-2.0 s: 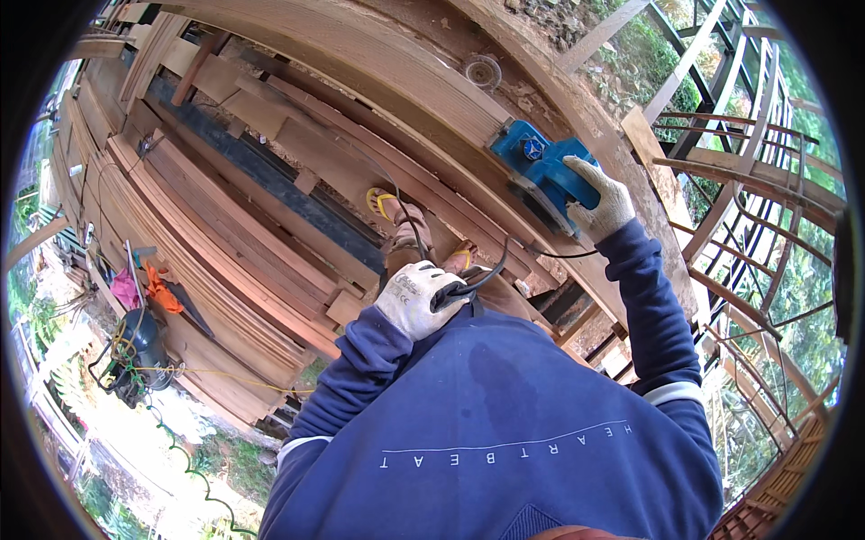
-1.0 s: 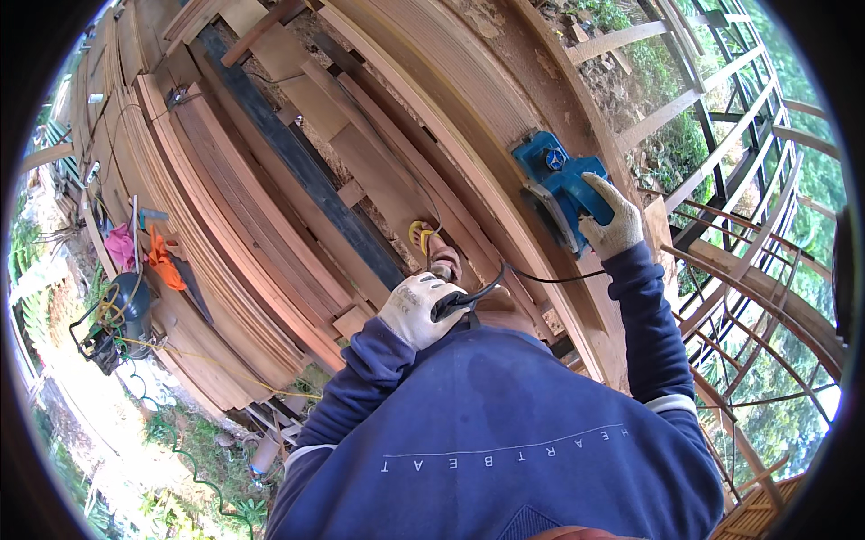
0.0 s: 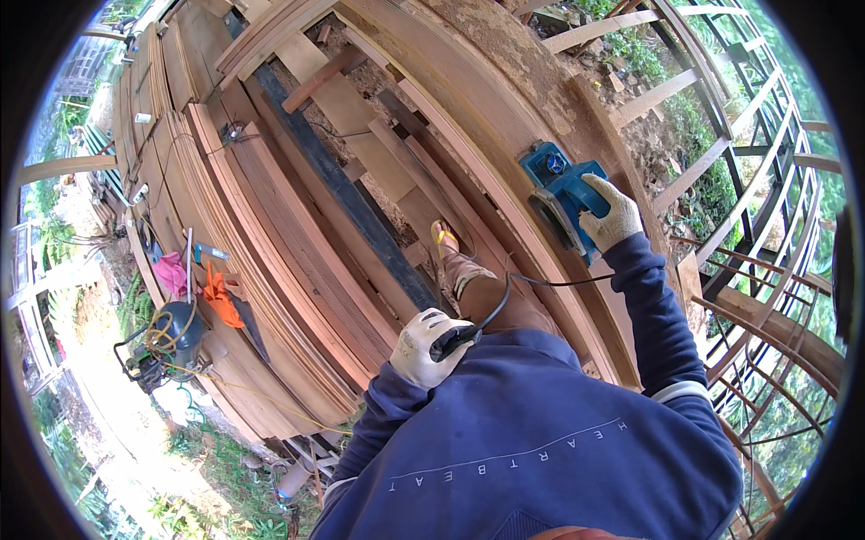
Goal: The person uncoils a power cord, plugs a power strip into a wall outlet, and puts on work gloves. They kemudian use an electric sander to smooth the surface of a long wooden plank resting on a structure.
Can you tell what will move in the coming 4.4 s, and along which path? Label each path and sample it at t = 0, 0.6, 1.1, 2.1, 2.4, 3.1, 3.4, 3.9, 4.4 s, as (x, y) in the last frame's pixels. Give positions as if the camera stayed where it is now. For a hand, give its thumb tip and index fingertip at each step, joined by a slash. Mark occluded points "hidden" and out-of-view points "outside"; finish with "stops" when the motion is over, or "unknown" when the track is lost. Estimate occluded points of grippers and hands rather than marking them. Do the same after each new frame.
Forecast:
blue electric planer (sander): (566, 193) (529, 137) (492, 91) (395, 8) outside outside outside (411, 25) (435, 44)
black power cord: (477, 328) (428, 229) (401, 203) (315, 105) (300, 88) (282, 95) (286, 104) (331, 129) (360, 146)
left hand: (464, 343)/(470, 326) (414, 250)/(417, 227) (384, 223)/(389, 203) (304, 117)/(309, 104) (291, 99)/(295, 88) (275, 107)/(278, 100) (279, 116)/(281, 111) (321, 144)/(324, 135) (348, 160)/(353, 149)
right hand: (586, 216)/(587, 181) (547, 164)/(545, 128) (501, 117)/(504, 84) (402, 16)/outside outside outside outside (423, 26)/(424, 8) (453, 57)/(452, 31)

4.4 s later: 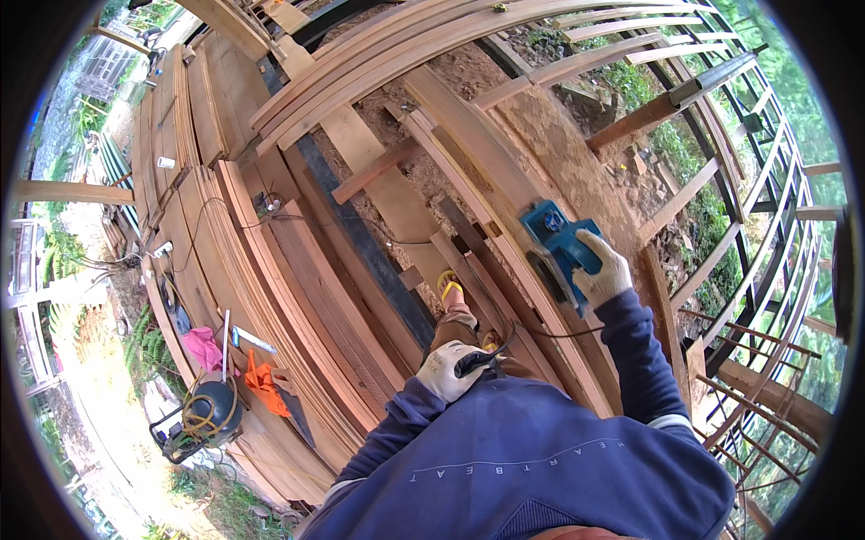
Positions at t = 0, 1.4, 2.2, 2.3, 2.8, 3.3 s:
blue electric planer (sander): (564, 247) (556, 235) (620, 334) (615, 322) (616, 307) (648, 434)
black power cord: (493, 354) (491, 369) (525, 393) (519, 387) (506, 383) (564, 458)
left hand: (483, 367)/(486, 355) (485, 381)/(486, 371) (514, 402)/(519, 392) (508, 396)/(513, 387) (499, 392)/(504, 385) (555, 463)/(560, 456)
right hand: (580, 272)/(581, 235) (568, 247)/(569, 216) (620, 363)/(628, 332) (614, 346)/(621, 316) (595, 321)/(597, 302) (641, 454)/(653, 435)

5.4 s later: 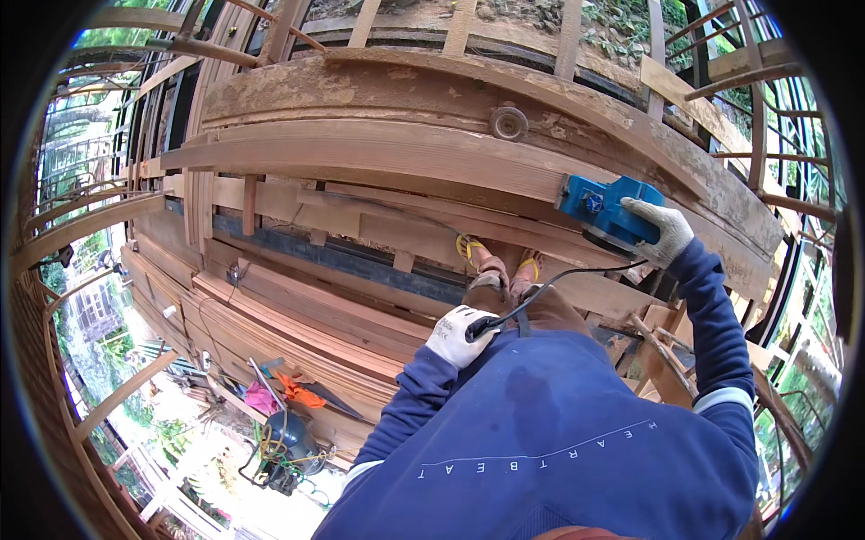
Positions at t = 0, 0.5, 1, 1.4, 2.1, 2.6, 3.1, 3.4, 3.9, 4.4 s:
blue electric planer (sander): (614, 212) (454, 158) (326, 145) (419, 150) (681, 232) (612, 197) (594, 191) (654, 212) (694, 233) (655, 207)
black power cord: (503, 319) (448, 295) (419, 299) (454, 308) (606, 332) (565, 336) (569, 323) (599, 316) (635, 316) (630, 315)
left hand: (492, 331)/(495, 320) (444, 311)/(442, 301) (420, 315)/(417, 307) (456, 325)/(452, 313) (597, 351)/(595, 339) (563, 351)/(559, 341) (567, 337)/(562, 328) (597, 330)/(591, 322) (632, 331)/(626, 321) (627, 332)/(621, 322)
right hand: (643, 242)/(626, 202) (483, 179)/(459, 147) (331, 143)/(325, 125) (434, 149)/(417, 125) (704, 253)/(693, 223) (633, 211)/(618, 179) (615, 207)/(600, 175) (673, 235)/(661, 204) (711, 260)/(703, 230) (664, 233)/(652, 202)

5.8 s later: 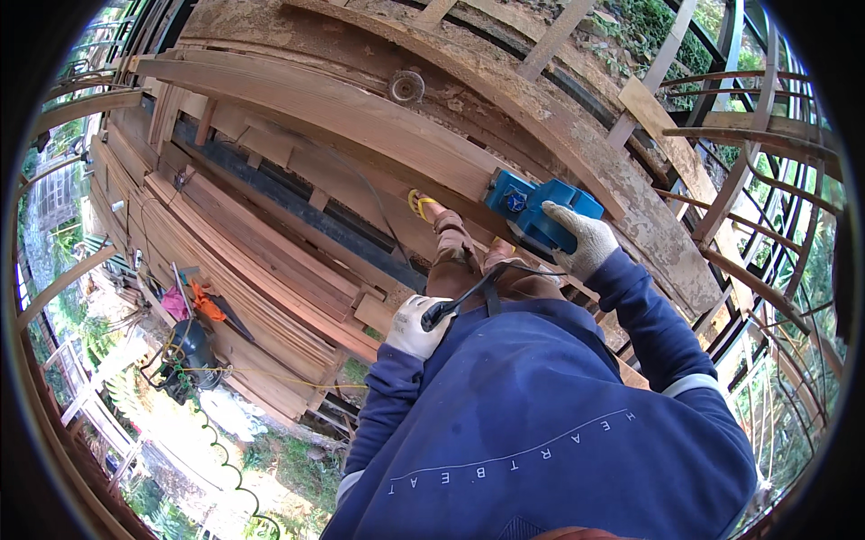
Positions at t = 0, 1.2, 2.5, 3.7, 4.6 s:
blue electric planer (sander): (543, 213) (361, 116) (523, 193) (389, 139) (447, 176)
black power cord: (459, 298) (395, 253) (470, 294) (432, 297) (437, 287)
left hand: (452, 315)/(449, 303) (391, 269)/(391, 260) (467, 309)/(462, 302) (436, 314)/(431, 307) (432, 304)/(427, 295)
right hand: (560, 248)/(547, 208) (377, 132)/(363, 100) (545, 228)/(543, 213) (394, 141)/(378, 115) (471, 201)/(450, 169)

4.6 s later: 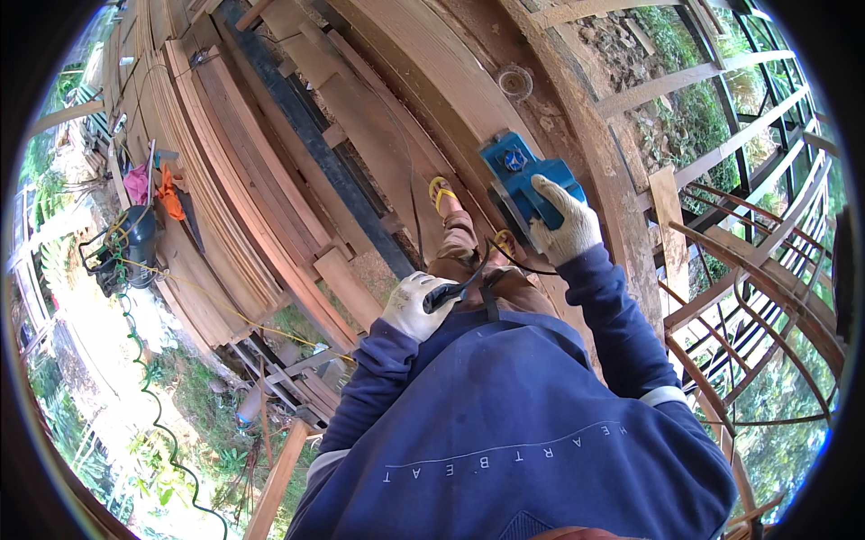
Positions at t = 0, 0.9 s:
blue electric planer (sander): (530, 186) (428, 51)
black power cord: (468, 282) (410, 248)
left hand: (456, 297)/(454, 286) (406, 268)/(404, 257)
right hand: (539, 220)/(537, 182) (435, 63)/(432, 38)

